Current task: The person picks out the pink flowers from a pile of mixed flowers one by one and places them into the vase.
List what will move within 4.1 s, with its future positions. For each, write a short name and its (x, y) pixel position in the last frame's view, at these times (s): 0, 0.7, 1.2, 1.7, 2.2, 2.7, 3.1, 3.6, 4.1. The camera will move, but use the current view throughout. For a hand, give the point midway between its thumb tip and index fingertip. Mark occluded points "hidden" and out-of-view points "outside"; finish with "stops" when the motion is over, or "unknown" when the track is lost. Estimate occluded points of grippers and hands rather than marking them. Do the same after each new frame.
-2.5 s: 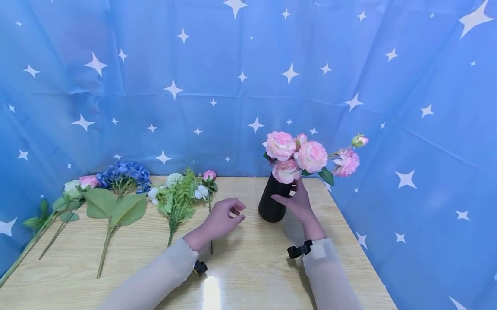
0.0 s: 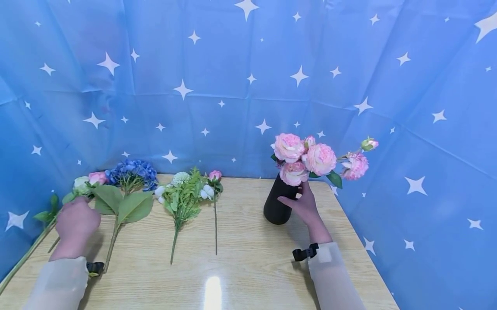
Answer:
open pink rose: (91, 188) (91, 188) (89, 189) (87, 186) (88, 178) (109, 164) (136, 159) (161, 163) (195, 174)
left hand: (93, 206) (77, 229) (71, 232) (73, 233) (82, 224) (102, 211) (132, 200) (162, 207) (191, 219)
right hand: (294, 184) (294, 183) (294, 184) (294, 183) (290, 184) (292, 185) (300, 192) (296, 206) (270, 203)

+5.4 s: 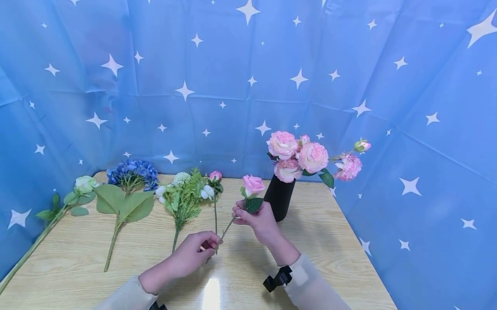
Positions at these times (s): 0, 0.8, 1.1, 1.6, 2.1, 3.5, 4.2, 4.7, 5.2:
open pink rose: (243, 204) (250, 200) (266, 190) (294, 179) (313, 176) (345, 174) (336, 173) (317, 173) (305, 175)
left hand: (224, 248) (223, 242) (225, 228) (248, 214) (270, 193) (282, 195) stops
right hand: (242, 208) (252, 201) (266, 195) (295, 183) (316, 176) (344, 172) (334, 172) (316, 174) (305, 178)

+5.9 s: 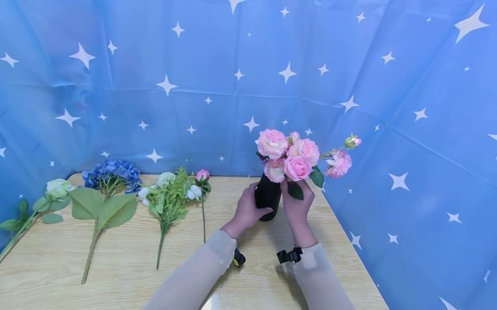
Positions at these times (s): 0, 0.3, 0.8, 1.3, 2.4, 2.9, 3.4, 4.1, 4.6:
left hand: (272, 194) (272, 194) (272, 195) (271, 195) (272, 195) (270, 194) (258, 199) (229, 227) (216, 239)
right hand: (290, 179) (290, 176) (286, 179) (282, 182) stops

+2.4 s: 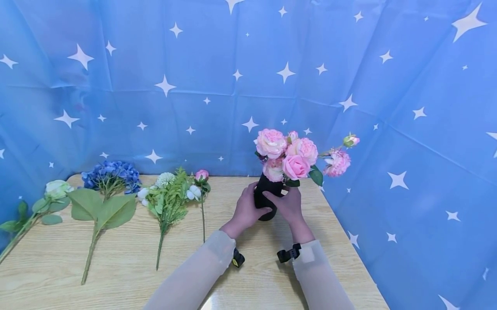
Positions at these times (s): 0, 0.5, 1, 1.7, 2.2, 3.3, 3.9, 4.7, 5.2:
pink rosebud stem: (203, 198) (203, 198) (203, 198) (203, 198) (203, 198) (205, 196) (218, 183) (221, 165) (239, 175)
left hand: (271, 194) (269, 194) (257, 199) (229, 227) (216, 239) (205, 238) (215, 232) (224, 222) (235, 231)
right hand: (278, 184) (278, 183) (279, 182) (279, 182) (280, 183) (279, 182) (283, 182) (285, 207) (270, 198)

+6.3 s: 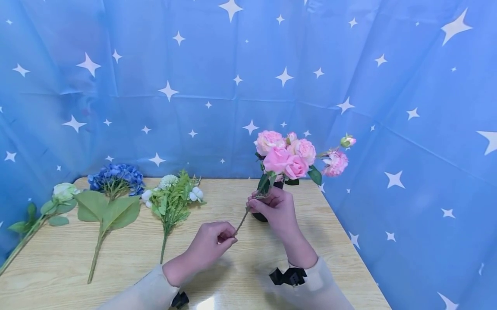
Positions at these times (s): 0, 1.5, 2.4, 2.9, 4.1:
pink rosebud stem: (260, 191) (347, 171) (370, 175) (365, 175) (310, 173)
left hand: (242, 239) (269, 192) (274, 193) stops
right hand: (257, 199) (338, 169) (357, 169) (350, 169) (302, 174)

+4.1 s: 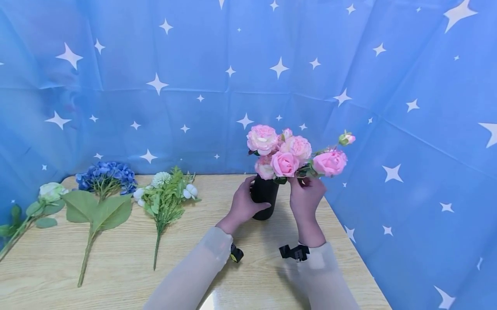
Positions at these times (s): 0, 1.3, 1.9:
right hand: (299, 170) (286, 176) (281, 182)

